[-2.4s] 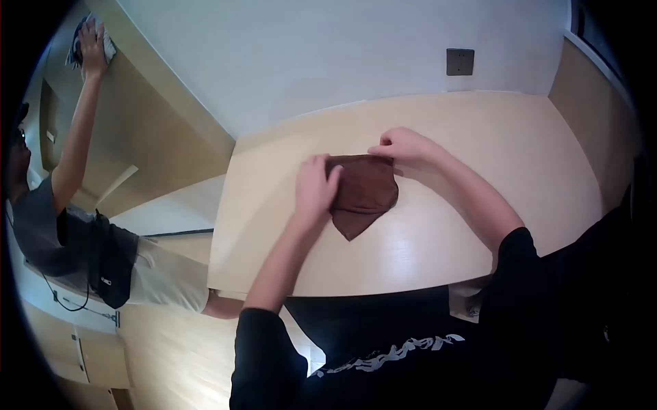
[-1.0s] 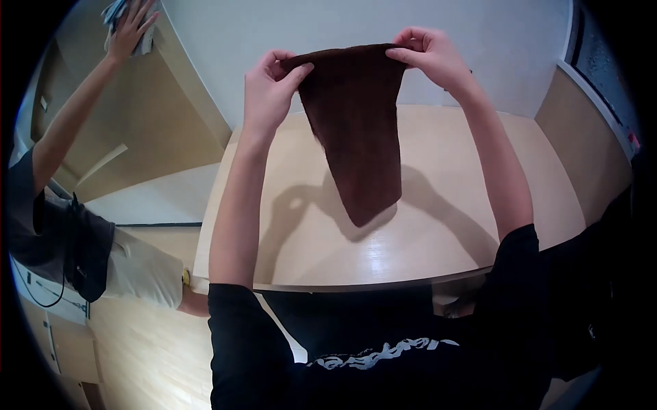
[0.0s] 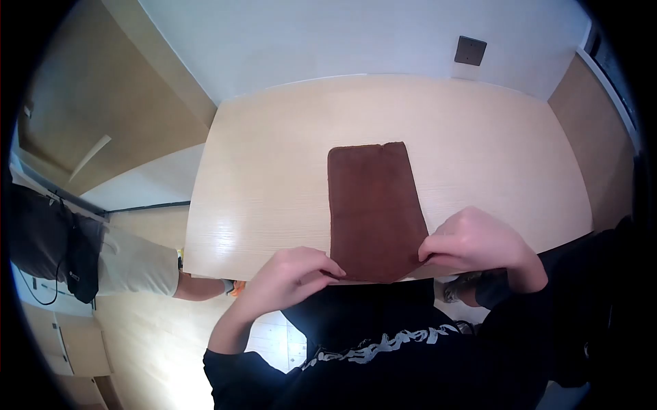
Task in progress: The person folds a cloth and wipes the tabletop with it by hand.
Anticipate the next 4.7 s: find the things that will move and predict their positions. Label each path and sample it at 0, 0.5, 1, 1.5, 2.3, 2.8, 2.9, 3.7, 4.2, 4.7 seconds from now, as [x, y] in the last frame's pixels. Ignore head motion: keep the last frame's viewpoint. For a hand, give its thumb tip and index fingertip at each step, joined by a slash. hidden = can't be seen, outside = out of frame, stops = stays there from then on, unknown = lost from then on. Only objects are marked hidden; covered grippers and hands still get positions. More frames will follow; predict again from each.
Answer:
brown cleaning cloth: [375, 210] [379, 180] [384, 189] [384, 190] [378, 173] [383, 181] [392, 197] [389, 202] [388, 211] [352, 153]
left hand: [330, 282]/[336, 274] [335, 153]/[333, 151] [334, 207]/[335, 204] [341, 161]/[339, 162] [343, 148]/[338, 143] [336, 215]/[342, 203] [341, 247]/[347, 233] [349, 229]/[353, 227] [392, 215]/[384, 175] [370, 146]/[355, 113]
right hand: [432, 262]/[433, 254] [409, 146]/[410, 144] [442, 218]/[441, 213] [416, 157]/[416, 156] [402, 141]/[405, 135] [434, 199]/[428, 192] [445, 228]/[440, 220] [430, 229]/[432, 229] [399, 215]/[401, 179] [436, 150]/[437, 128]

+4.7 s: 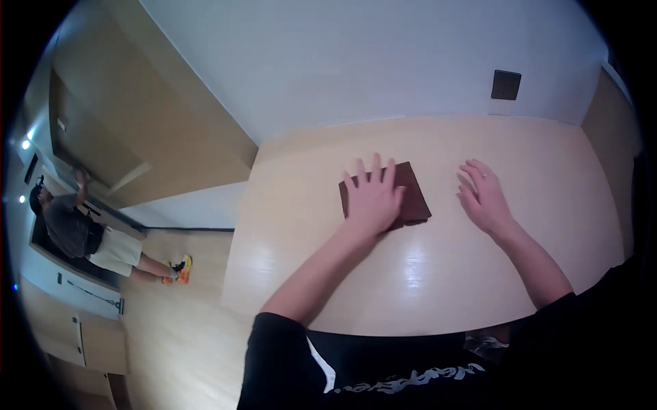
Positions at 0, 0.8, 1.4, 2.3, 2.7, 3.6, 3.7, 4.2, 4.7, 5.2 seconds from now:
brown cleaning cloth: [385, 197] [391, 179] [393, 176] [359, 332] [361, 270] [361, 163] [362, 176] [339, 303] [330, 320] [336, 181]
left hand: [401, 189]/[387, 158] [419, 171]/[409, 149] [416, 172]/[406, 153] [387, 349]/[381, 319] [386, 285]/[385, 251] [386, 162]/[371, 142] [388, 176]/[373, 153] [361, 317]/[361, 284] [359, 329]/[338, 296] [358, 172]/[340, 157]
right hand: [462, 192]/[463, 170] [469, 219]/[469, 213] [469, 225]/[469, 219] [473, 206]/[470, 200] stops

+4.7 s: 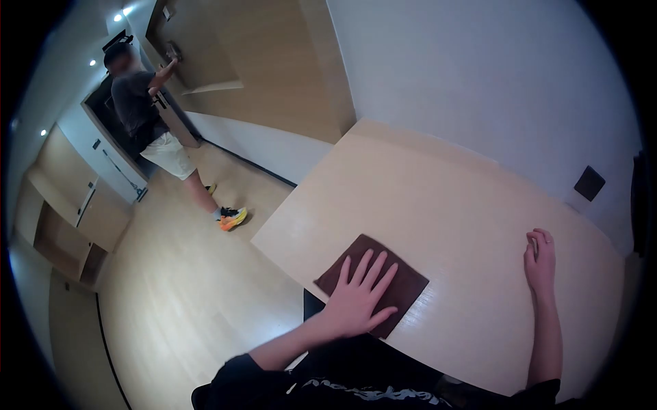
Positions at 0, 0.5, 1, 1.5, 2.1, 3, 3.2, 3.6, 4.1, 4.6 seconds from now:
brown cleaning cloth: [372, 285] [425, 169] [428, 161] [366, 288] [398, 204] [395, 202] [357, 264] [340, 269] [383, 152] [388, 140]
left hand: [393, 307]/[393, 264] [448, 170]/[437, 150] [450, 163]/[440, 144] [380, 306]/[393, 272] [420, 206]/[407, 176] [414, 206]/[406, 175] [374, 274]/[373, 234] [358, 279]/[348, 237] [404, 147]/[378, 133] [407, 132]/[380, 122]

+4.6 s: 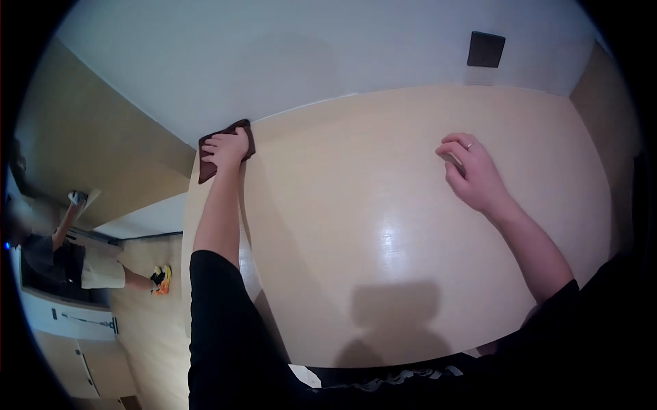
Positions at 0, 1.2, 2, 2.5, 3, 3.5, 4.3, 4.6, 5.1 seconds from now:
brown cleaning cloth: [226, 150] [206, 244] [218, 154] [252, 271] [251, 252] [246, 143] [279, 185] [291, 254] [261, 167]
left hand: [237, 129]/[209, 138] [217, 230]/[192, 214] [232, 139]/[210, 137] [272, 274]/[252, 236] [271, 249]/[245, 217] [260, 125]/[232, 126] [303, 182]/[275, 156] [295, 232]/[275, 201] [226, 200]/[224, 199]
right hand: [453, 164]/[447, 154] [453, 159]/[442, 150] [449, 158]/[441, 148] [442, 148]/[435, 139] [433, 141]/[427, 133] [428, 145]/[423, 136] [410, 156]/[403, 144] [331, 254]/[314, 240] [242, 175]/[242, 149]

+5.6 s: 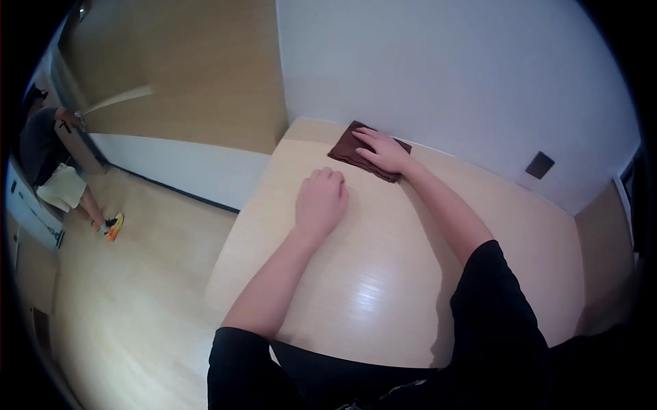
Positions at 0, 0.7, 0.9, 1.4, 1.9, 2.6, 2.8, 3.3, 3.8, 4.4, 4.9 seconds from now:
brown cleaning cloth: [371, 152] [297, 309] [325, 341] [324, 164] [391, 159] [355, 345] [354, 246] [374, 150] [426, 168] [338, 347] [390, 163]
left hand: [341, 188]/[339, 186] [278, 168]/[280, 169] [295, 173]/[293, 173] [297, 176]/[283, 157] [296, 182]/[283, 162] [294, 185]/[286, 166] [294, 181]/[288, 160] [286, 171]/[282, 152] stops
right hand: [358, 152]/[356, 133] [278, 336]/[265, 290] [314, 374]/[289, 333] [298, 164]/[307, 140] [374, 154]/[380, 134] [340, 366]/[326, 324] [336, 264]/[329, 220] [353, 142]/[371, 126] [406, 155]/[429, 145] [317, 373]/[306, 324] [374, 164]/[374, 142]

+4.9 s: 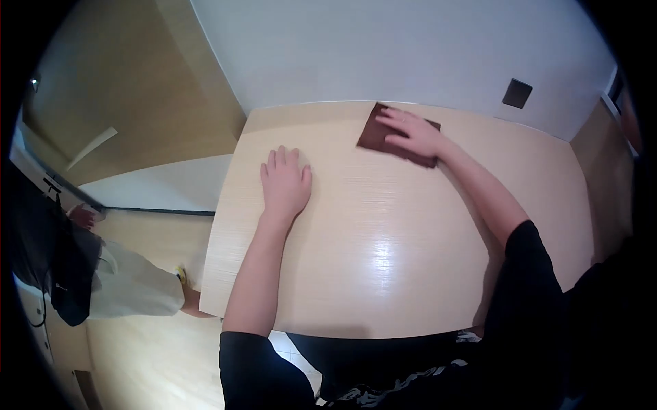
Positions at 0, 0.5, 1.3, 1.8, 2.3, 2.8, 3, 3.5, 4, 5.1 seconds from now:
brown cleaning cloth: [400, 135] [403, 153] [425, 268] [403, 131] [414, 188] [419, 162] [410, 130] [401, 121] [401, 141] [420, 264]
right hand: [388, 140]/[380, 118] [396, 157]/[393, 133] [417, 282]/[414, 239] [395, 127]/[392, 108] [413, 193]/[399, 169] [419, 166]/[413, 141] [406, 130]/[405, 110] [395, 119]/[398, 102] [394, 145]/[394, 120] [410, 280]/[409, 241]

